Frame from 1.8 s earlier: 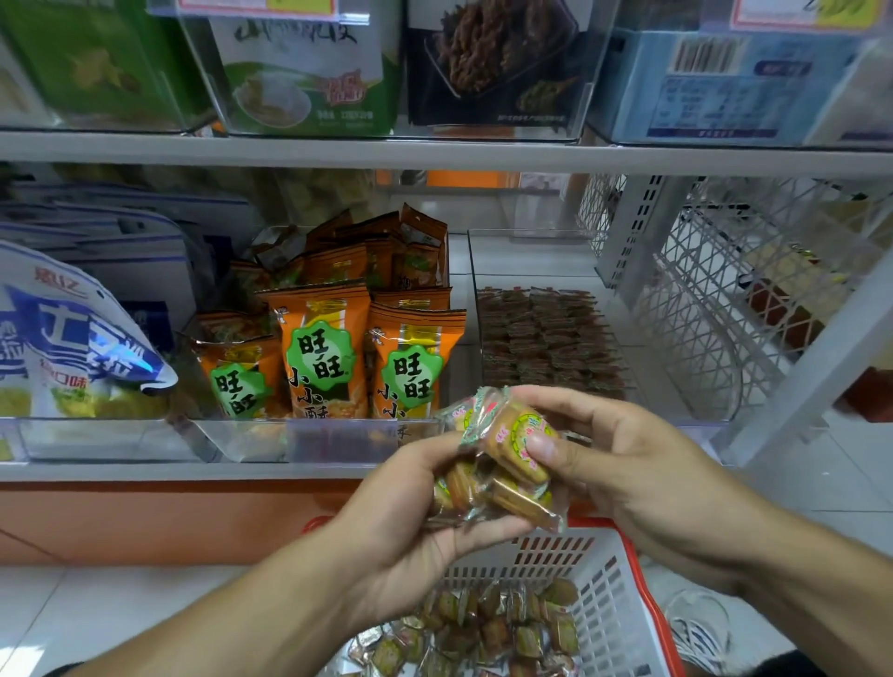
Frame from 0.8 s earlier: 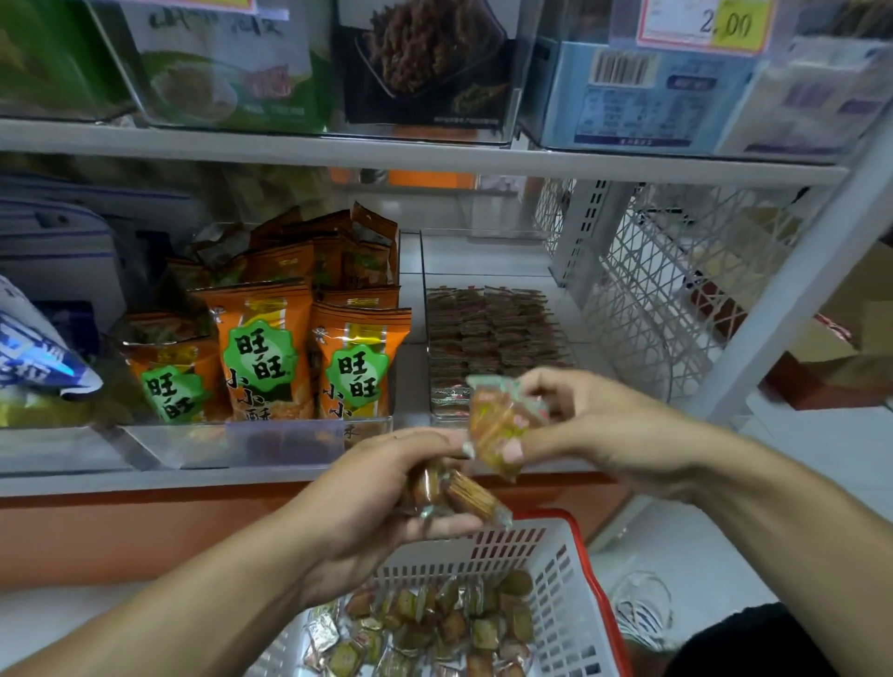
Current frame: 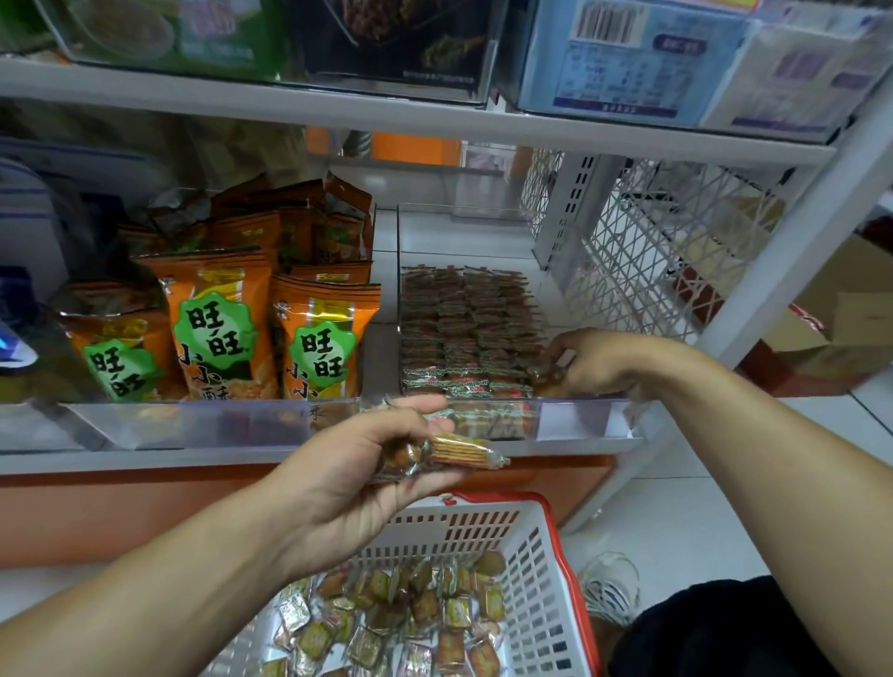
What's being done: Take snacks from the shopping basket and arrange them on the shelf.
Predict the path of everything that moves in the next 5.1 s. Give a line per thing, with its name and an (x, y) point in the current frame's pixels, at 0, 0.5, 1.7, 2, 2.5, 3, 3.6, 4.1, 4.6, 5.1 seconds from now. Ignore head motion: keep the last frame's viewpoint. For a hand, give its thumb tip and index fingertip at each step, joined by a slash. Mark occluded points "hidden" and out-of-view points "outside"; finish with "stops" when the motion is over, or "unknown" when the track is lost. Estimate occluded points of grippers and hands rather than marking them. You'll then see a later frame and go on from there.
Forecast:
wrapped biscuit packet: (463, 452) (467, 460) (468, 440) (459, 424) (568, 343) (550, 357) (545, 359) (541, 371) stops
pair of wrapped biscuit packets: (402, 455) (408, 463) (401, 425) (392, 408) (404, 423) (411, 428) stops
left hand: (441, 442)/(460, 414) (446, 453)/(461, 419) (445, 440)/(449, 391) (443, 437)/(445, 370) (455, 453)/(458, 397) (467, 460)/(463, 404) (466, 458)/(462, 406) (465, 457)/(464, 408) (466, 461)/(460, 406) (459, 458)/(448, 405)
right hand: (538, 399)/(543, 368) (581, 381)/(552, 382) (559, 378)/(564, 401) (469, 402)/(458, 376) (564, 356)/(559, 335) (556, 353)/(555, 330) (554, 364)/(546, 337) (541, 375)/(531, 362) (525, 368)/(552, 378) (533, 387)/(547, 367)

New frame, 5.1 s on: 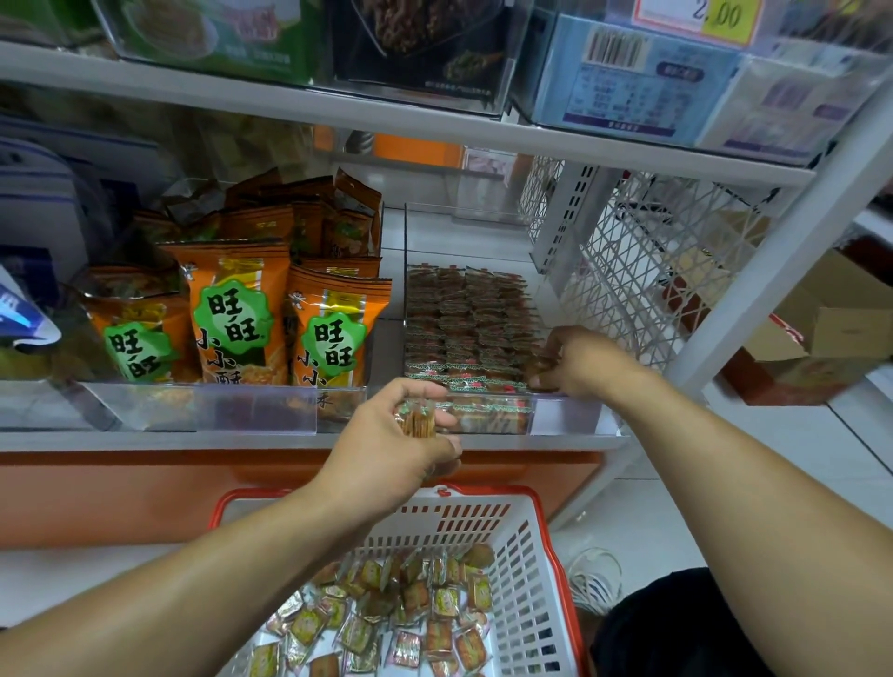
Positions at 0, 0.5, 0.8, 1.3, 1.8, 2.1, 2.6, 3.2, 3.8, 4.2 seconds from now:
pair of wrapped biscuit packets: (420, 419) (419, 419) (420, 422) (429, 431) (441, 441) (433, 442) (430, 435) (455, 390) (454, 426) (542, 291)
left hand: (461, 447)/(451, 397) (457, 451)/(444, 387) (454, 440)/(424, 347) (462, 454)/(421, 351) (473, 473)/(420, 350) (484, 435)/(445, 373) (409, 351)/(476, 394) (442, 377)/(473, 390) (446, 386)/(436, 420) (492, 399)/(486, 356)
right hand: (530, 385)/(543, 366) (532, 364)/(556, 388) (533, 363)/(554, 378) (530, 374)/(544, 372) (543, 360)/(535, 373) (514, 330)/(519, 313) (437, 446)/(460, 395) (451, 360)/(465, 385) (455, 449)/(434, 381) (534, 294)/(542, 283)

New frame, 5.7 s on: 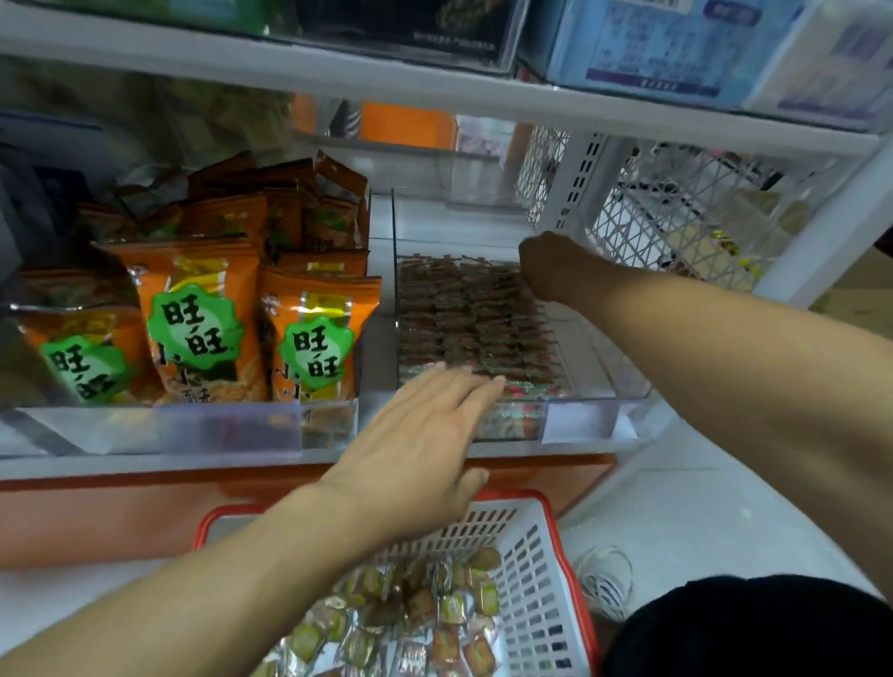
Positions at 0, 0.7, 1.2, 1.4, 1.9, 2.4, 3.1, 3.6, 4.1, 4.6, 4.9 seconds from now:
handful of yellow-label biscuit packets: hidden hidden hidden hidden (404, 609) (429, 590) (476, 426) (490, 409) (495, 402) (479, 449) (482, 426)
handful of orange biscuit packets: hidden hidden hidden hidden (371, 585) (362, 567) (411, 435) (418, 413) (413, 415) (400, 437) (404, 437)
green-edged biscuit packet: hidden hidden hidden hidden hidden hidden (409, 507) (419, 485) (415, 490) (412, 515) (417, 507)
left hand: (507, 464)/(519, 358) outside/(301, 603) (345, 621)/(368, 562) (350, 628)/(378, 568) (373, 589)/(365, 586) (389, 525)/(425, 498) (388, 411)/(438, 419) (415, 420)/(435, 388) (409, 425)/(427, 404) (443, 460)/(428, 425) (407, 415)/(434, 408)
right hand: (548, 267)/(542, 273) (443, 635)/(413, 582) (402, 619)/(378, 563) (391, 610)/(381, 592) (400, 626)/(404, 603) (426, 636)/(393, 562) (445, 424)/(434, 386) (481, 372)/(427, 365) (488, 396)/(464, 379) (467, 440)/(435, 426) (484, 410)/(449, 409)

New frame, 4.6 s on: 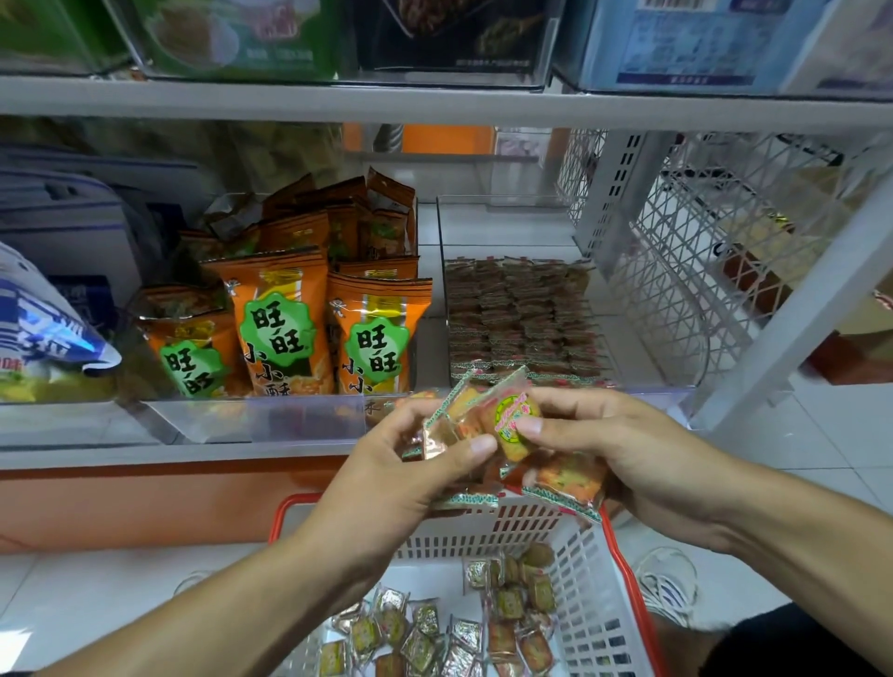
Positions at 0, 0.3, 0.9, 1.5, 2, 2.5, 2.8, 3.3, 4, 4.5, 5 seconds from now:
handful of yellow-label biscuit packets: (527, 436) (529, 415) (515, 420) (521, 422) (494, 437) (535, 452) (511, 439) (516, 429) (526, 495) (526, 531) (517, 469)
handful of orange biscuit packets: (453, 426) (457, 427) (450, 407) (456, 427) (440, 440) (455, 424) (444, 425) (450, 426) (445, 461) (458, 485) (437, 445)
green-edged biscuit packet: (467, 496) (471, 490) (462, 488) (451, 496) (433, 509) (428, 503) (448, 505) (462, 513) (428, 550) (434, 584) (423, 538)
left hand: (494, 445)/(478, 415) (459, 405)/(484, 400) (466, 409)/(472, 400) (457, 411)/(467, 425) (446, 414)/(461, 438) (466, 435)/(448, 442) (473, 434)/(464, 426) (480, 434)/(467, 427) (471, 469)/(476, 482) (487, 489)/(490, 521) (461, 451)/(474, 465)
right hand: (515, 427)/(486, 415) (531, 400)/(498, 400) (513, 412)/(485, 432) (522, 423)/(527, 417) (537, 460)/(545, 453) (539, 454)/(546, 432) (505, 446)/(512, 451) (513, 424)/(482, 437) (529, 542)/(506, 430) (526, 594)/(501, 505) (538, 507)/(500, 433)

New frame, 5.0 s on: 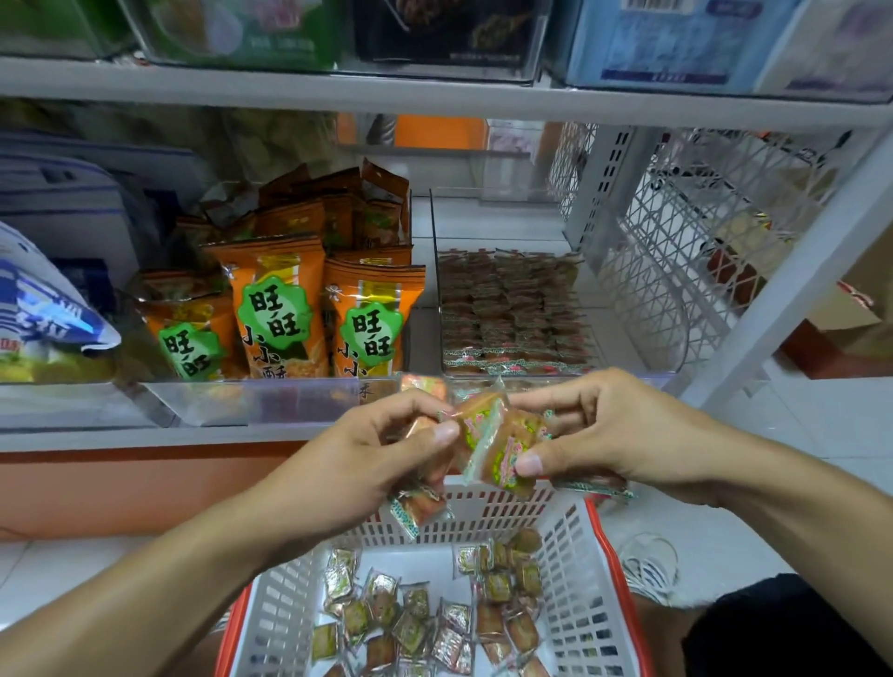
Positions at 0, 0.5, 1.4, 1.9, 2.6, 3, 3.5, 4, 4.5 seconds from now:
handful of yellow-label biscuit packets: (505, 444) (494, 491) (529, 292) hidden hidden hidden hidden hidden hidden
handful of orange biscuit packets: (430, 422) (433, 442) (502, 406) (512, 343) (498, 340) (497, 341) (485, 349) (495, 433) (481, 369)
green-edged biscuit packet: (416, 508) (418, 533) (497, 491) (511, 431) (501, 424) (498, 426) (484, 446) (451, 541) (457, 470)
left hand: (452, 427)/(465, 441) (472, 447)/(467, 473) (520, 405)/(537, 405) (523, 346)/(536, 336) (510, 344)/(522, 332) (508, 339)/(520, 336) (509, 362)/(517, 348) (513, 481)/(537, 442) (446, 405)/(482, 375)
right hand: (525, 478)/(489, 412) (507, 518)/(475, 444) (510, 307)/(544, 284) (602, 281)/(595, 273) (589, 289)/(575, 270) (582, 272)/(561, 245) (512, 358)/(500, 340) (518, 388)/(501, 393) (493, 389)/(487, 333)

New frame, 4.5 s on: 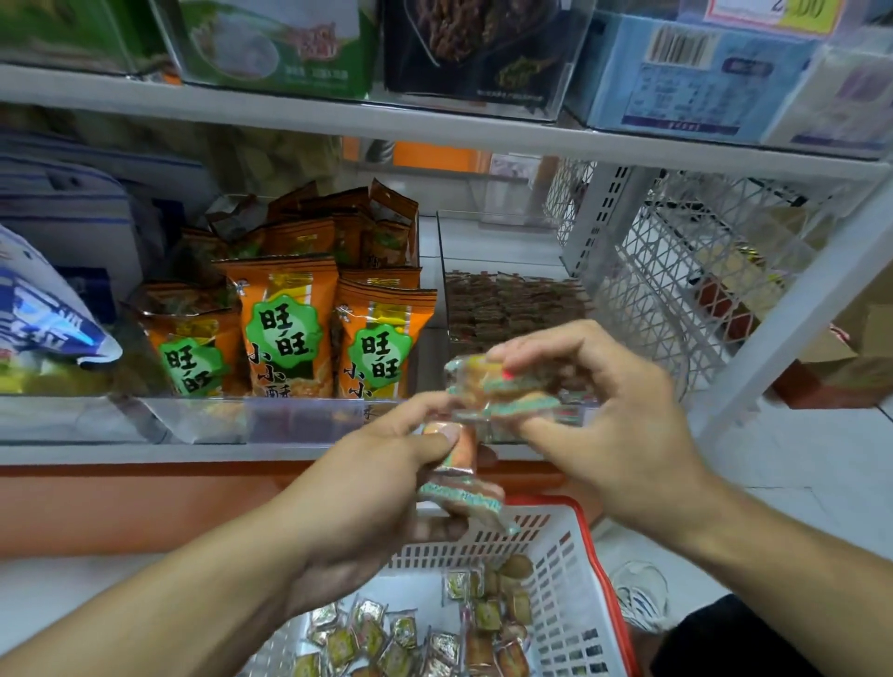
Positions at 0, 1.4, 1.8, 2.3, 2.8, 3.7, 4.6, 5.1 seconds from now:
handful of orange biscuit packets: (495, 398) (496, 377) (499, 458) (502, 445) (505, 419) (499, 369) (608, 315) (589, 313)
green-edged biscuit packet: (467, 500) (435, 475) (442, 531) (458, 530) (450, 473) (456, 461) (521, 459) (527, 423)
left hand: (457, 433)/(495, 403) (447, 395)/(474, 394) (469, 450)/(502, 463) (489, 474)/(454, 355) (450, 392)/(490, 411) (454, 398)/(457, 388) (523, 417)/(516, 370) (518, 392)/(522, 365)
right hand: (506, 419)/(507, 365) (528, 374)/(501, 338) (514, 486)/(477, 415) (535, 471)/(508, 427) (518, 452)/(511, 408) (528, 376)/(496, 354) (588, 328)/(586, 296) (589, 322)/(586, 295)

